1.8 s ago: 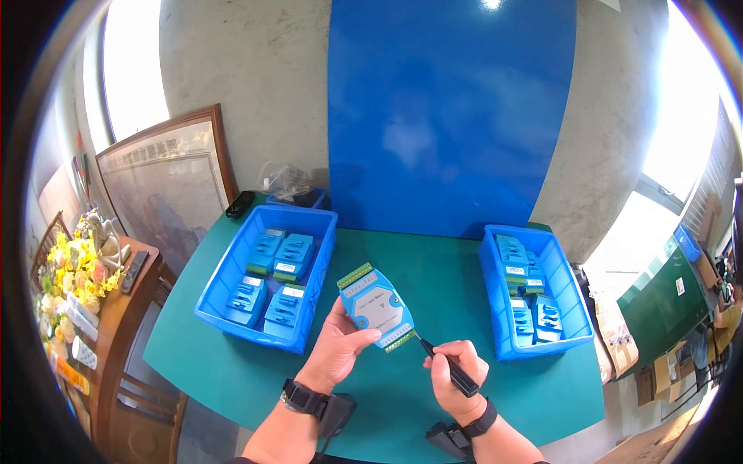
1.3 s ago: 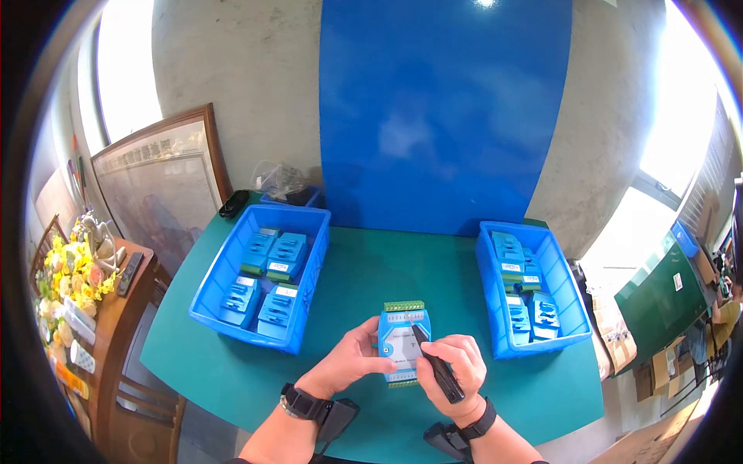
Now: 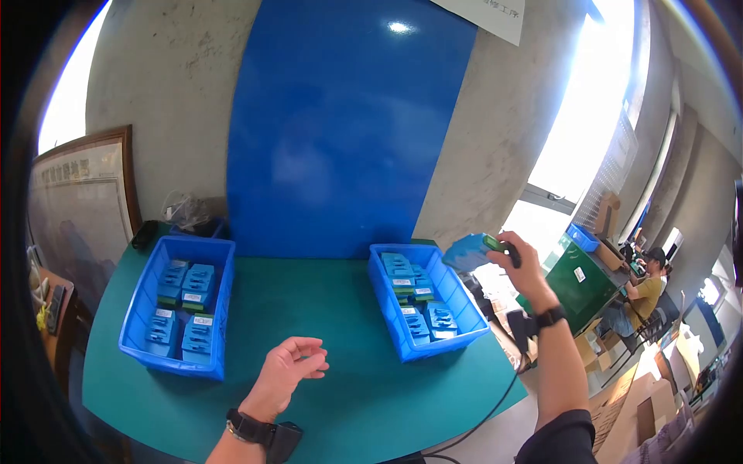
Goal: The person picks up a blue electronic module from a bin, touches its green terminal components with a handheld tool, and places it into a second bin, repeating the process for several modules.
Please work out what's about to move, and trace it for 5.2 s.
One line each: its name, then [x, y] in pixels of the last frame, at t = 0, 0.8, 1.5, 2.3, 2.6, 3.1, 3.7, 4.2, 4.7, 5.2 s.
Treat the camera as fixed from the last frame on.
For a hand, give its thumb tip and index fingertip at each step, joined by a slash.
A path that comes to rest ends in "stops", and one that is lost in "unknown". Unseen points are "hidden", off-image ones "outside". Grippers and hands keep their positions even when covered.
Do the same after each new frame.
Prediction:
black handheld tester pen: [511, 252] [441, 288] [341, 343] [345, 354] [359, 350] [356, 358] [353, 365] [344, 373] [343, 375] [344, 384]
blue module with green terminals: [470, 252] [426, 274] stops
blue module with green terminals: [197, 336] [197, 336] [198, 339] [204, 283] [316, 340] [304, 334] [287, 336] stops
left hand: [321, 358]/[320, 344] [315, 350]/[312, 342] [206, 319]/[188, 310] [186, 275]/[194, 270] [313, 330]/[302, 326] [295, 324]/[291, 325] [266, 326]/[276, 323] [266, 322]/[274, 319] [269, 321]/[280, 320] unknown
right hand: [491, 256]/[497, 244] [440, 293]/[442, 277] [328, 338]/[319, 337] [326, 350]/[320, 352] [338, 344]/[333, 342] [334, 350]/[332, 346] [342, 363]/[342, 349] [332, 368]/[334, 358] [327, 373]/[334, 360] [330, 383]/[334, 373]

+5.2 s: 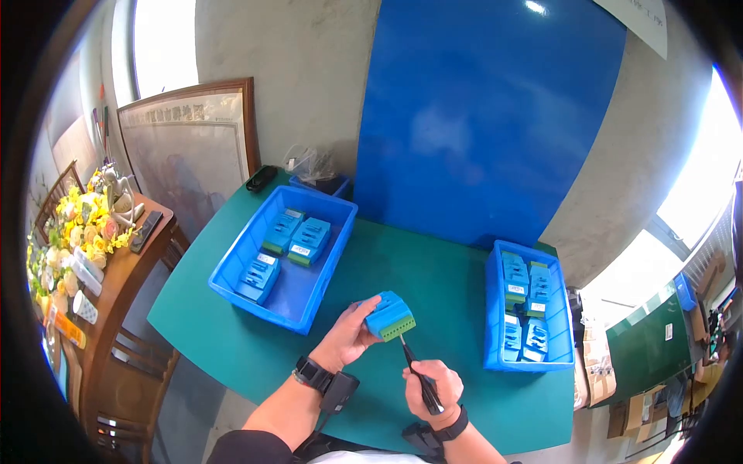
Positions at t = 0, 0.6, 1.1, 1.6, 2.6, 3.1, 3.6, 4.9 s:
black handheld tester pen: [421, 380] [407, 382] [432, 371] [447, 343] [447, 366] [419, 376] [413, 377] hidden
blue module with green terminals: [387, 315] [389, 317] [386, 317] [402, 324] [376, 299] [382, 304] [382, 305] hidden
right hand: [409, 374]/[417, 367] [398, 377]/[396, 367] [419, 364]/[424, 357] [420, 348]/[444, 329] [432, 365]/[441, 348] [406, 379]/[410, 361] [406, 381]/[403, 366] unknown

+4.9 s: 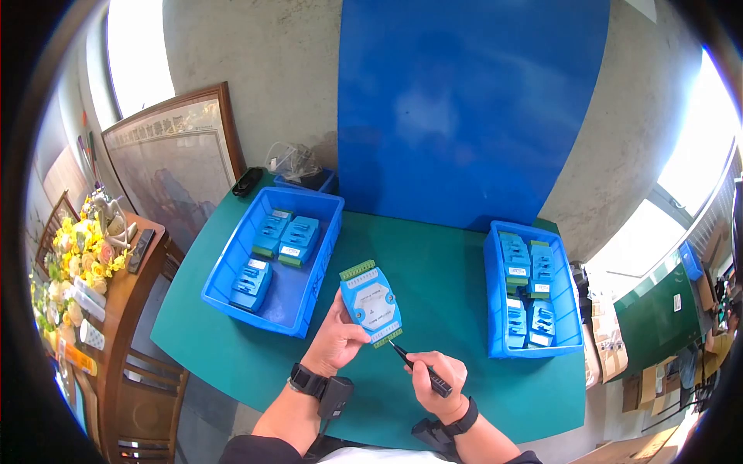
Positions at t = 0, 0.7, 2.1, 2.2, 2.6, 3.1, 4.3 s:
black handheld tester pen: hidden [440, 357] [575, 331] [574, 331] [439, 332] [429, 333] [435, 335]
blue module with green terminals: hidden [370, 302] [549, 306] stops
blue module with green socket strip: [251, 283] [251, 283] [251, 283] [251, 283] [251, 283] [256, 284] [376, 304]

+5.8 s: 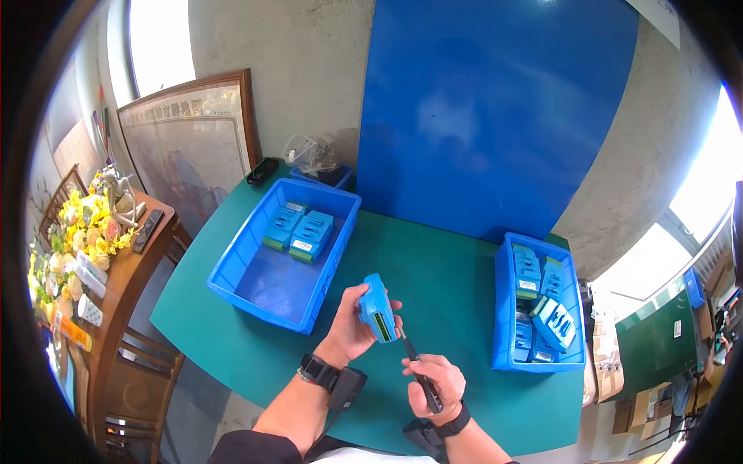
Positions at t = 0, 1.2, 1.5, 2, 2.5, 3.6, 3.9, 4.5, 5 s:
black handheld tester pen: [423, 377] [455, 347] [447, 341] [449, 336] [446, 363] [534, 353] [558, 339] [557, 330] [434, 340]
blue module with green socket strip: [378, 307] [417, 310] [417, 305] [419, 318] [399, 311] [506, 317] [529, 330] [530, 322] [530, 322]
left hand: [360, 283]/[389, 291] [397, 305]/[395, 285] [409, 324]/[405, 298] [411, 342]/[415, 308] [403, 330]/[402, 300] [412, 321]/[420, 323] [411, 322]/[412, 320] [413, 314]/[415, 312] [338, 200]/[325, 202]
right hand: [409, 379]/[416, 364] [439, 334]/[446, 324] [433, 335]/[442, 323] [427, 336]/[447, 322] [439, 353]/[436, 339] [508, 335]/[534, 330] [541, 332]/[558, 329] [553, 317]/[563, 316] [425, 329]/[429, 327]

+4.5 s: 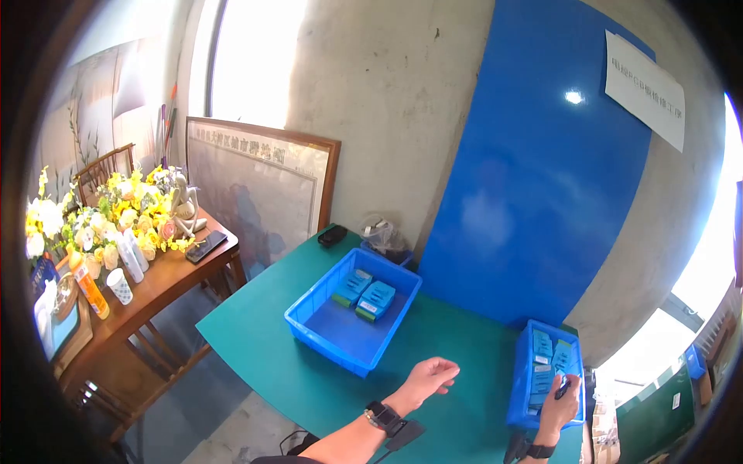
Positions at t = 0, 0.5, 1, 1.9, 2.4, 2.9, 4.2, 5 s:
black handheld tester pen: [563, 389] [470, 391] [471, 384] [476, 385] [477, 389] [447, 404] [455, 402] [461, 401]
blue module with green terminals: [375, 299] [375, 299] [383, 295] [442, 347] [428, 348] stops
left hand: [458, 368]/[457, 369] [413, 277]/[400, 276] [388, 318]/[366, 284] [434, 341]/[452, 347] [410, 334]/[427, 339] [417, 337]/[432, 344] stops
right hand: [561, 378]/[569, 378] [463, 382]/[467, 380] [466, 375]/[467, 374] [470, 379]/[474, 373] [473, 383]/[477, 373] [435, 406]/[442, 392] [449, 402]/[454, 392] [456, 400]/[461, 396]

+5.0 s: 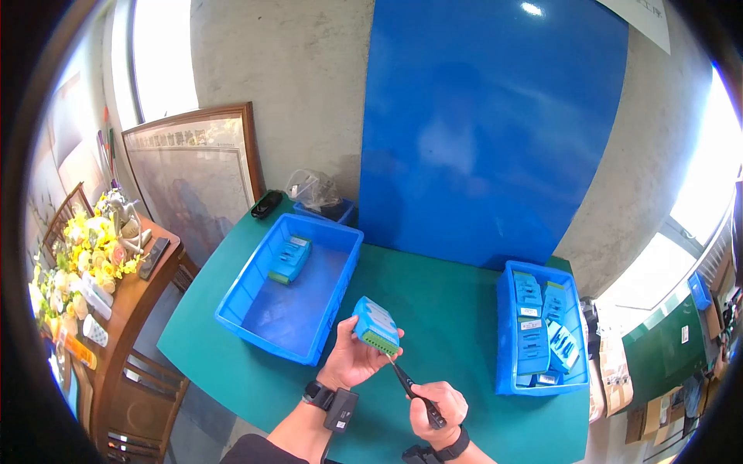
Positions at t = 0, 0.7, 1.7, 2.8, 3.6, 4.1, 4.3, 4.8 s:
black handheld tester pen: [418, 394] [417, 393] [419, 389] [412, 398] [403, 398] [403, 399] [432, 383] [429, 381]
right hand: [412, 394]/[417, 388] [407, 392]/[415, 385] [409, 387]/[417, 383] [403, 396]/[410, 394] [394, 398]/[401, 392] [394, 399]/[403, 392] [419, 387]/[436, 381] [415, 381]/[434, 376]

